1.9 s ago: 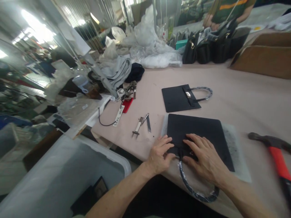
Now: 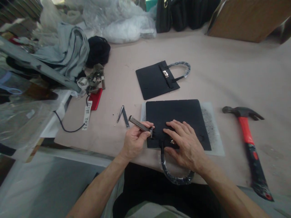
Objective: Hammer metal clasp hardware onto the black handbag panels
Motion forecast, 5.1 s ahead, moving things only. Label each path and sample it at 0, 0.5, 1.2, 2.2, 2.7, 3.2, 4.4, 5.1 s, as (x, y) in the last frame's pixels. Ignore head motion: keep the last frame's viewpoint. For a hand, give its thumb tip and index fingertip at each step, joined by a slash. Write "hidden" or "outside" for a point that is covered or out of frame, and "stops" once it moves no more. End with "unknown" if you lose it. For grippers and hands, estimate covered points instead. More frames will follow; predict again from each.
claw hammer with red and black handle: (250, 144) (250, 144) (250, 144) (250, 144) (250, 144) (253, 148) hidden (255, 148)
two-pronged silver metal punch: (140, 125) (141, 127) (143, 130) (149, 131) (145, 130) (154, 134) (157, 134) (155, 136)
left hand: (149, 131)/(150, 128) (150, 133)/(150, 130) (151, 134)/(152, 132) (155, 136)/(157, 135) (153, 135)/(154, 133) (155, 138)/(158, 137) stops
right hand: (167, 146)/(164, 131) (167, 146)/(164, 131) (166, 146)/(164, 131) (166, 146)/(164, 131) (195, 141)/(194, 130) (243, 143)/(243, 148) unknown

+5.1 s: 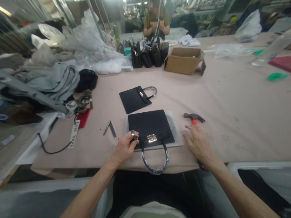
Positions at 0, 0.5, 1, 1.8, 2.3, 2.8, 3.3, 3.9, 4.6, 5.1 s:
two-pronged silver metal punch: (135, 136) (126, 128) (152, 128) (157, 128) (155, 128) (156, 128) (160, 135) (159, 135) (157, 134) (150, 129)
left hand: (137, 140)/(138, 137) (137, 132)/(136, 129) (160, 133)/(159, 130) (162, 134)/(164, 133) (161, 134)/(162, 132) (161, 134)/(163, 132) (164, 138)/(165, 136) (164, 138)/(165, 137) (163, 136)/(164, 135) (159, 132)/(158, 131)
right hand: (185, 134)/(183, 128) (166, 142)/(166, 132) (167, 144)/(168, 135) (167, 144)/(168, 135) (172, 146)/(165, 143) (171, 145)/(164, 143) (172, 149)/(164, 144) (172, 149)/(165, 144) (174, 147)/(168, 142) (165, 137)/(168, 139)

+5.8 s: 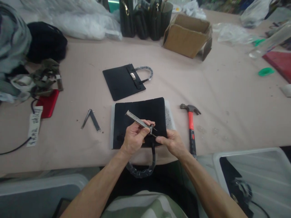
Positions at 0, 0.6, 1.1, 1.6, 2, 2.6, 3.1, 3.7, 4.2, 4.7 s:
two-pronged silver metal punch: (139, 121) (137, 121) (141, 123) (149, 125) (151, 123) (152, 124) (154, 126) (162, 132) stops
left hand: (151, 127)/(150, 125) (150, 126)/(149, 125) (152, 129)/(152, 127) (155, 131)/(157, 129) (155, 129)/(157, 127) (155, 130)/(158, 127) (156, 131)/(159, 128) (160, 135)/(163, 133) stops
right hand: (157, 139)/(156, 137) (155, 137)/(154, 134) (155, 137)/(156, 135) (160, 146)/(159, 123) (162, 143)/(165, 119) (161, 143)/(162, 121) (161, 142)/(160, 123) (177, 142)/(172, 135) (189, 136)/(191, 130) (192, 126)/(193, 130)

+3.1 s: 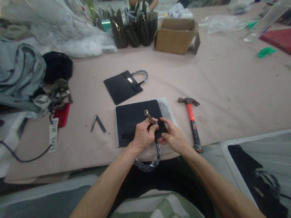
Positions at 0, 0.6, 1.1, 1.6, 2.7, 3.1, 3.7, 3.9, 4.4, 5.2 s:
claw hammer with red and black handle: (192, 121) (192, 121) (193, 122) (195, 121) (214, 140) (202, 128) (192, 119) stops
two-pronged silver metal punch: (151, 119) (158, 123) (161, 123) (160, 123) (162, 124) (163, 122) (115, 112) (82, 124) (76, 137) (76, 137)
left hand: (155, 125)/(157, 122) (159, 128)/(161, 125) (160, 128)/(163, 126) (160, 128)/(162, 125) (161, 128)/(162, 129) (162, 128)/(163, 128) (124, 113)/(127, 117) (91, 127)/(91, 134) (124, 139)/(127, 134) (123, 147)/(131, 142)
right hand: (162, 134)/(160, 118) (178, 133)/(173, 128) (190, 127)/(191, 121) (190, 116)/(191, 119) (238, 141)/(237, 149) unknown

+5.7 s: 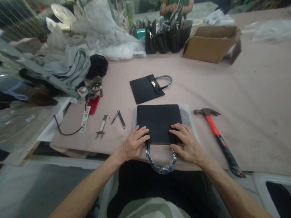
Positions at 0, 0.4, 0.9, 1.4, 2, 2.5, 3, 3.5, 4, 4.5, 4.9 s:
flat dark steel punch: (122, 119) (122, 119) (122, 119) (123, 118) (146, 122) (149, 129) (152, 129) (153, 129) (154, 129) (157, 128) (158, 129)
left hand: (142, 142)/(151, 137) (142, 142)/(150, 137) (123, 117)/(121, 120) (125, 119)/(123, 119) (150, 126)/(149, 123) (152, 131)/(155, 128) (155, 132)/(158, 130) (155, 132)/(158, 130) (157, 132)/(159, 131) stops
right hand: (171, 145)/(169, 132) (167, 141)/(167, 132) (166, 139)/(167, 131) (165, 141)/(167, 132) (164, 141)/(167, 132) (164, 141)/(167, 132) (165, 141)/(167, 132) (165, 142)/(167, 132) (168, 141)/(170, 132) (214, 136)/(216, 135) (210, 128)/(214, 134)

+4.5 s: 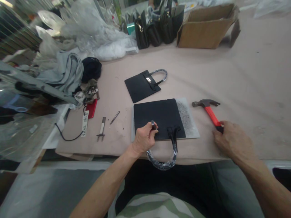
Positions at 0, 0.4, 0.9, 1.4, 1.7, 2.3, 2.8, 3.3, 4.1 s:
claw hammer with red and black handle: (220, 127) (214, 128) (234, 133) (215, 127) (209, 126) (183, 120) stops
flat dark steel punch: (154, 125) (155, 126) (157, 125) (157, 126) (155, 127) (151, 130) (150, 130) (146, 126) (151, 127)
left hand: (155, 129)/(158, 127) (155, 130)/(158, 128) (156, 130)/(158, 129) (156, 131)/(158, 129) (156, 131)/(158, 129) (155, 131)/(156, 129) (154, 132)/(156, 130) (150, 128)/(152, 127) (156, 129)/(157, 127)
right hand: (214, 127)/(217, 125) (206, 119)/(211, 126) (207, 138)/(217, 147) unknown

